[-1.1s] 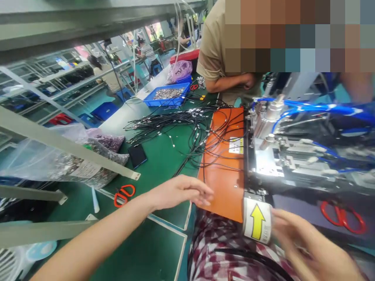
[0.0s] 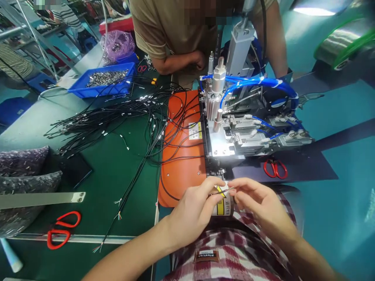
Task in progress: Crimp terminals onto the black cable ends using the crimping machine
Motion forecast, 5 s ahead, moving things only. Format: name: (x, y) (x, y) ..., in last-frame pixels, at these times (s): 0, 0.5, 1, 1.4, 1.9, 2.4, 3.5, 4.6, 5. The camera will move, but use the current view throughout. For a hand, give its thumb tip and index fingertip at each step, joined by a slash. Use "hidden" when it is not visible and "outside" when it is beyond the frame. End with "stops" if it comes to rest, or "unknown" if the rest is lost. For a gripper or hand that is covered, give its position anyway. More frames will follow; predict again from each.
black cable with stripped end: (162, 183) (164, 180) (164, 180) (165, 178) (165, 179) (167, 177) stops
left hand: (220, 195)/(229, 189) (228, 192)/(233, 192) (229, 188)/(223, 188) (231, 190)/(225, 191) (230, 190)/(229, 189) (224, 179)/(221, 177) (219, 179)/(215, 183) stops
right hand: (232, 190)/(227, 188) (232, 183)/(232, 189) (233, 183)/(232, 189) (232, 187)/(233, 197) (231, 185)/(235, 196) (223, 187)/(223, 192) (222, 185)/(221, 187) (222, 182)/(222, 186) (220, 182)/(221, 186)

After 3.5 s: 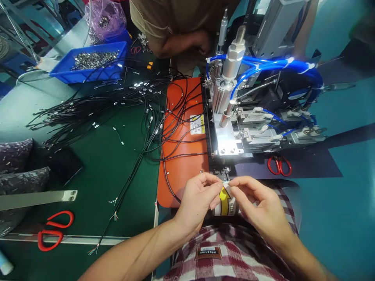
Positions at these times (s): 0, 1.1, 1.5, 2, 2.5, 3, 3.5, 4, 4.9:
left hand: (226, 182)/(221, 185) (229, 185)/(223, 186) (228, 183)/(223, 186) (229, 186)/(224, 188) (229, 185)/(224, 188) (229, 186)/(223, 188) (229, 185)/(223, 188) (234, 187)/(232, 187) (232, 186)/(228, 182)
right hand: (229, 188)/(227, 189) (229, 185)/(229, 188) (228, 185)/(228, 189) (228, 187)/(229, 191) (229, 187)/(230, 193) (228, 187)/(228, 189) (228, 184)/(230, 191) (233, 185)/(236, 194) (235, 187)/(236, 198)

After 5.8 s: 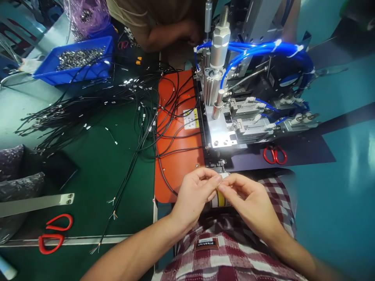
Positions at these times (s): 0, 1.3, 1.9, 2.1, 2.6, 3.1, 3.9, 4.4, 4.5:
left hand: (225, 175)/(220, 181) (225, 176)/(220, 181) (223, 176)/(220, 182) (223, 176)/(219, 181) (223, 176)/(220, 182) (224, 179)/(217, 181) (225, 179)/(220, 184) (226, 183)/(224, 186) (228, 185)/(227, 187)
right hand: (220, 185)/(221, 193) (223, 178)/(226, 186) (221, 183)/(224, 190) (222, 183)/(223, 188) (224, 186)/(223, 192) (223, 187)/(225, 191) (227, 183)/(226, 185) (226, 179)/(230, 189) (226, 177)/(231, 189)

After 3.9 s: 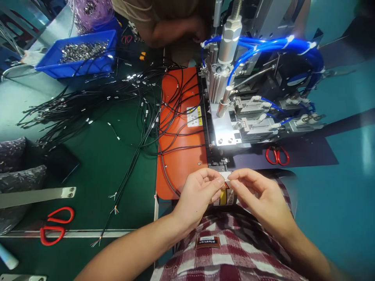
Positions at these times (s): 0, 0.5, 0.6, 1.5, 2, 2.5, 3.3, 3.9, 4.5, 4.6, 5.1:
left hand: (228, 177)/(223, 182) (229, 181)/(227, 184) (232, 183)/(230, 185) (218, 166)/(228, 164) (217, 166)/(226, 160) stops
right hand: (230, 181)/(229, 183) (229, 177)/(233, 187) (229, 175)/(234, 188) (230, 156)/(234, 166) (229, 154)/(231, 164) (229, 154)/(231, 164) (231, 157)/(232, 163) stops

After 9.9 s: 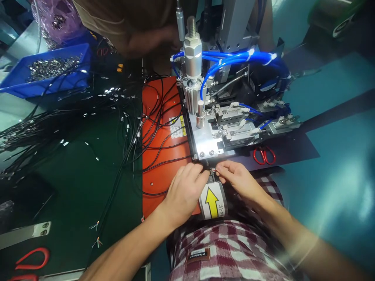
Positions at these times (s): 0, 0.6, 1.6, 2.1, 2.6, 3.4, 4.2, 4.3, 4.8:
black cable with stripped end: (113, 196) (113, 196) (113, 196) (113, 196) (105, 181) (139, 198) (146, 194) stops
left hand: (204, 180)/(208, 177) (206, 182)/(214, 172) (180, 197)/(183, 178) (172, 175)/(174, 160) (128, 208)/(136, 201) (203, 226)/(208, 224) (218, 201)/(218, 204) (221, 201)/(218, 200) (215, 192)/(212, 192)
right hand: (214, 165)/(218, 174) (214, 165)/(220, 177) (232, 165)/(225, 170) unknown

